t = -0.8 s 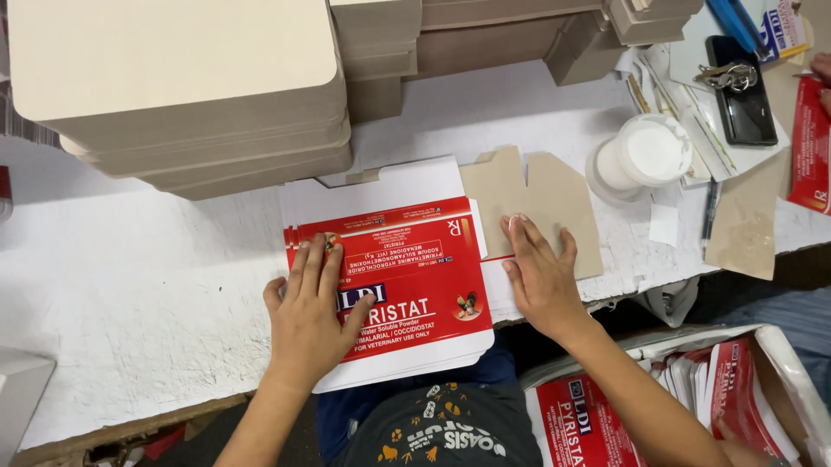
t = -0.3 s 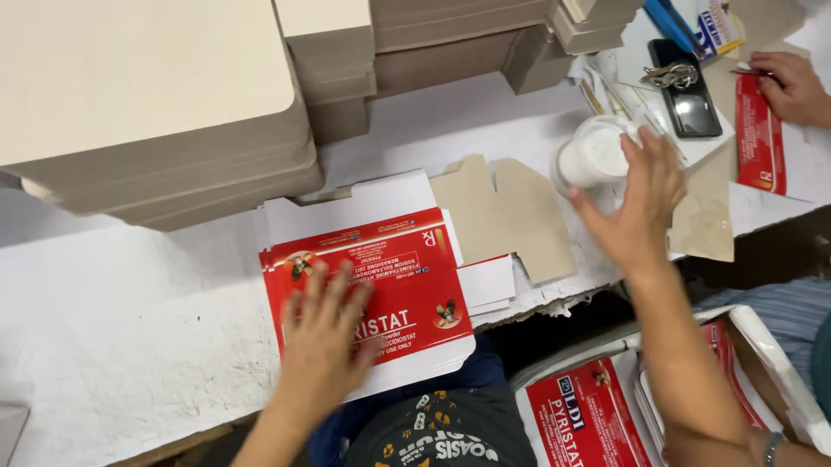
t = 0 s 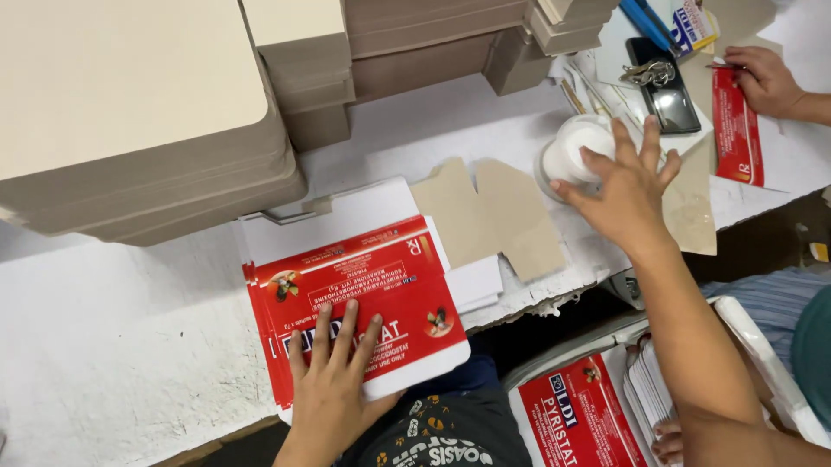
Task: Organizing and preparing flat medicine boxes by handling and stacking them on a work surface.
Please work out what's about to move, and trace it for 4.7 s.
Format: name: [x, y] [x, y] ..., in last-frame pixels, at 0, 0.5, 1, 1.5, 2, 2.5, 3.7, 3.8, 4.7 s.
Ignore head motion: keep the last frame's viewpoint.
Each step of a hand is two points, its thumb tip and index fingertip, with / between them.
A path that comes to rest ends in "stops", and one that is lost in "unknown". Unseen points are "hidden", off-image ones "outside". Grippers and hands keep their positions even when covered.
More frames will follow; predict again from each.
left hand: [401, 392]/[377, 317] [398, 401]/[366, 320] [396, 399]/[366, 323] [397, 399]/[367, 324] [396, 401]/[361, 319] [338, 334]/[296, 285] [67, 196]/[8, 174] [75, 150]/outside unknown
right hand: [555, 193]/[584, 156] [574, 188]/[596, 155] [461, 244]/[444, 226] [447, 236]/[430, 223] [489, 273]/[471, 251] [468, 258]/[467, 206] [451, 259]/[456, 210] stops

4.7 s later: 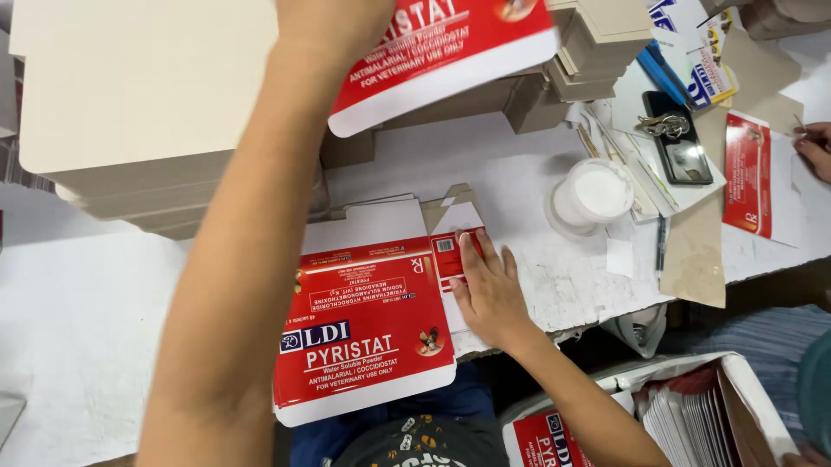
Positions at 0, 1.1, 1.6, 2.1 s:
right hand: [453, 282]/[466, 235] [470, 310]/[488, 235] [463, 301]/[486, 238] [463, 296]/[466, 240]

